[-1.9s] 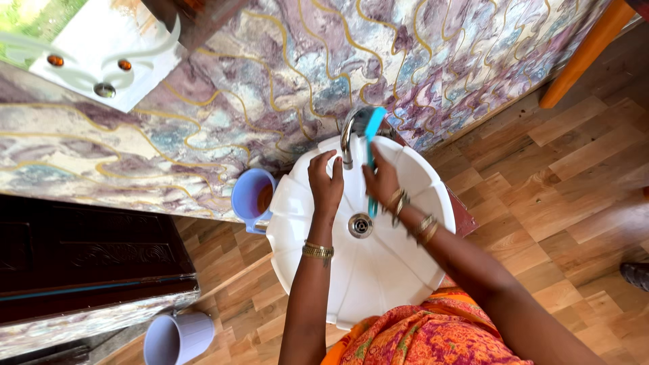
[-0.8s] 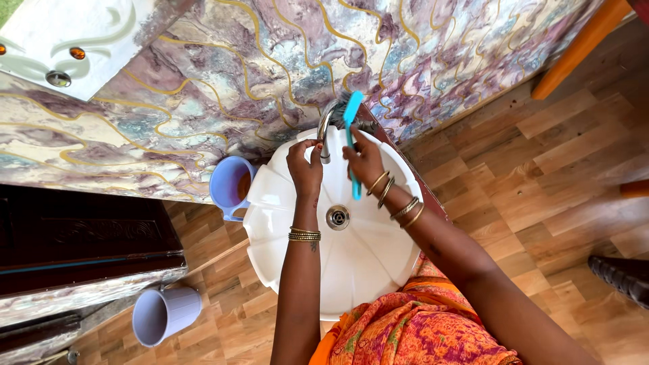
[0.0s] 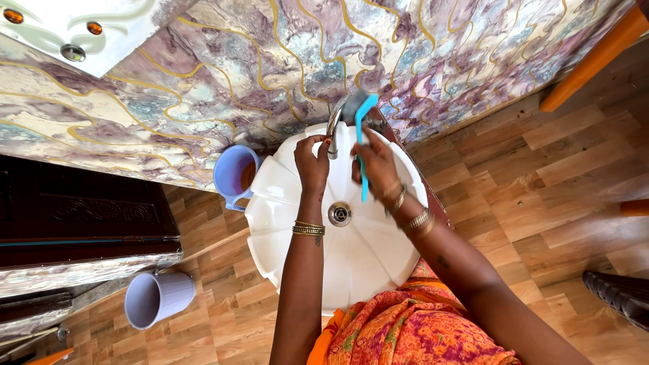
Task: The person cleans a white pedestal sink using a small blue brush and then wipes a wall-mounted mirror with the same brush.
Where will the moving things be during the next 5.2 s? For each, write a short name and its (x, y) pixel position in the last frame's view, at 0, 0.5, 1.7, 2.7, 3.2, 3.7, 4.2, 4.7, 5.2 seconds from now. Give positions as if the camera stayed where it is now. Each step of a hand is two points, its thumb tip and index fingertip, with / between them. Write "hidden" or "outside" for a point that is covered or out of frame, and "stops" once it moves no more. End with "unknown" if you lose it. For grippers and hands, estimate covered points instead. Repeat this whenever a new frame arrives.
turquoise scrub brush: (360, 143) (363, 139) (372, 125) (356, 140) (371, 144) (365, 144) (364, 129) (367, 126) (362, 132)
left hand: (328, 140)/(326, 140) (327, 142)/(325, 141) (327, 141)/(325, 137) (324, 178)/(324, 170) (327, 210)/(323, 200) (332, 215)/(330, 207) (331, 219)/(328, 209) (331, 218)/(328, 209) (326, 215)/(326, 206)
right hand: (358, 146)/(362, 126) (359, 135)/(361, 121) (372, 140)/(369, 114) (372, 171)/(356, 138) (382, 176)/(374, 142) (374, 175)/(365, 141) (371, 159)/(368, 124) (367, 155)/(367, 123) (361, 157)/(366, 125)

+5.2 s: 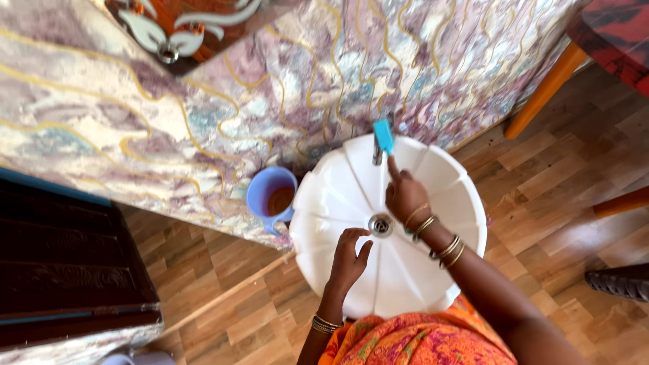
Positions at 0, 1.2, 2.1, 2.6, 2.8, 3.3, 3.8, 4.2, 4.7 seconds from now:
turquoise scrub brush: (390, 157) (404, 150) (413, 151) (408, 148) (404, 65) (269, 85) (280, 5) outside outside
left hand: (371, 241)/(368, 232) (374, 160)/(369, 156) (375, 162)/(369, 149) (401, 231)/(393, 220) (400, 233)/(397, 223) (306, 224)/(280, 213) (203, 112)/(141, 84) (206, 113)/(142, 85) (215, 114)/(158, 83)
right hand: (393, 180)/(393, 151) (400, 155)/(399, 135) (406, 163)/(415, 139) (412, 151)/(407, 137) (401, 94)/(411, 64) (296, 94)/(277, 72) (312, 39)/(307, 16) (305, 20)/outside outside

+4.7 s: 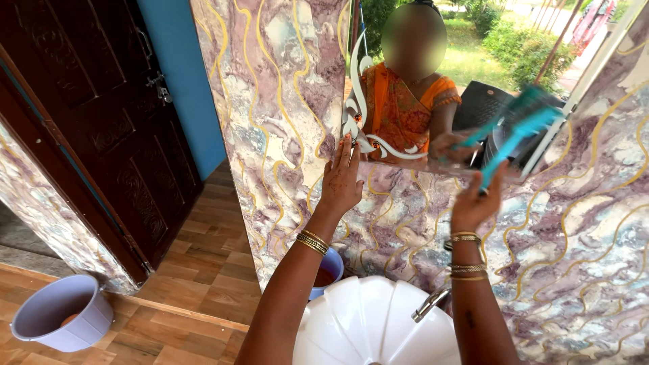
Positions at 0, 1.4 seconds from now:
turquoise scrub brush: (506, 149) (533, 55)
right hand: (477, 171)/(496, 161) (496, 110)/(519, 82)

